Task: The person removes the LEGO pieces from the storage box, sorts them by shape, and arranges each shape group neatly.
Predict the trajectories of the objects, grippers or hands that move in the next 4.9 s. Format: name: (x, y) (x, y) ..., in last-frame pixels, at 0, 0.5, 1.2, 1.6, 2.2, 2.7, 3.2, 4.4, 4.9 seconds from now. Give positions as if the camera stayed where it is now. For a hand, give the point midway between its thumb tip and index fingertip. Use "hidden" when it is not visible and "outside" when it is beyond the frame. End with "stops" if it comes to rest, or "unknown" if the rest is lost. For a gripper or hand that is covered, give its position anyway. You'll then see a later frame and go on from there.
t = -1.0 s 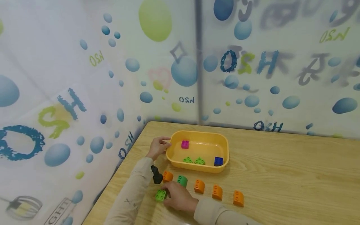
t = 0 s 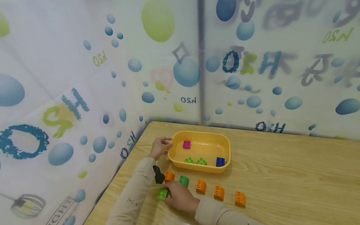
lime green square brick: (201, 162) (201, 162) (201, 162) (201, 162) (201, 162) (201, 162) (202, 162) (201, 152) (196, 152)
right hand: (159, 195) (159, 194) (167, 190) (184, 173) (199, 158) (198, 162) (198, 163) (197, 153) (191, 153)

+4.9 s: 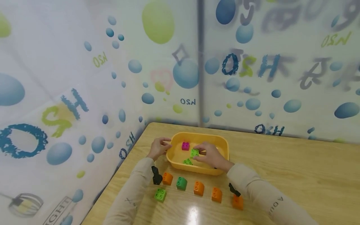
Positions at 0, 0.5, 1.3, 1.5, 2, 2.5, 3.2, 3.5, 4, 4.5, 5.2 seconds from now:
lime green square brick: (195, 153) (186, 160) (180, 180) (179, 186) (177, 199) (174, 207) (175, 205) (175, 205) (175, 202) stops
right hand: (190, 154) (182, 160) (175, 180) (175, 186) (172, 199) (168, 208) (170, 207) (172, 206) (172, 204) stops

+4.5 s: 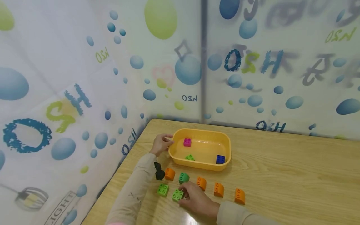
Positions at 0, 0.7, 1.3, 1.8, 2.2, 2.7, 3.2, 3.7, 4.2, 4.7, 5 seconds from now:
lime green square brick: (190, 157) (190, 157) (190, 157) (190, 157) (190, 157) (190, 157) (192, 157) (193, 157) (195, 156) (197, 152) (197, 155)
right hand: (175, 197) (175, 197) (175, 196) (182, 158) (188, 155) (186, 157) (189, 158) (189, 157) (190, 157) (193, 154) (193, 155)

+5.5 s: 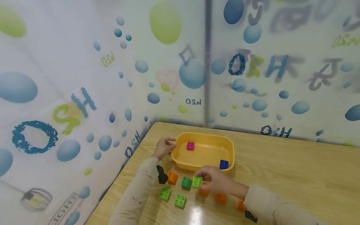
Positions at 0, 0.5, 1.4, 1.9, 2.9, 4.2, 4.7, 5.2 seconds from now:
lime green square brick: (197, 182) (197, 202) (197, 209) stops
right hand: (193, 183) (191, 203) (191, 210) (193, 210) (194, 212) (209, 147) (200, 138) (193, 139)

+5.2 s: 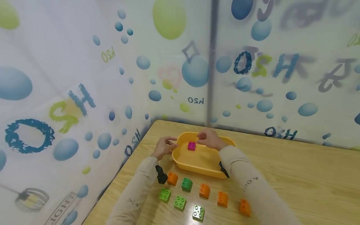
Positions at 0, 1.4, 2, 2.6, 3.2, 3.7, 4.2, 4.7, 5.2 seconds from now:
magenta square brick: (192, 146) (192, 146) (192, 148) (192, 145) (195, 143) (204, 156) (213, 181) (219, 207) (221, 215)
right hand: (195, 139) (189, 141) (189, 146) (187, 145) (190, 143) (200, 155) (208, 180) (214, 205) (216, 216)

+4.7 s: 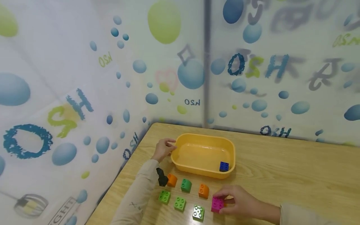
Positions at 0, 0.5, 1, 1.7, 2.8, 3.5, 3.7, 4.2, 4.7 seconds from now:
magenta square brick: (218, 205) (220, 214) (222, 222) (220, 216) stops
right hand: (213, 204) (216, 214) (215, 223) (214, 218) (216, 220) (219, 209) (221, 190) (219, 165) (214, 159)

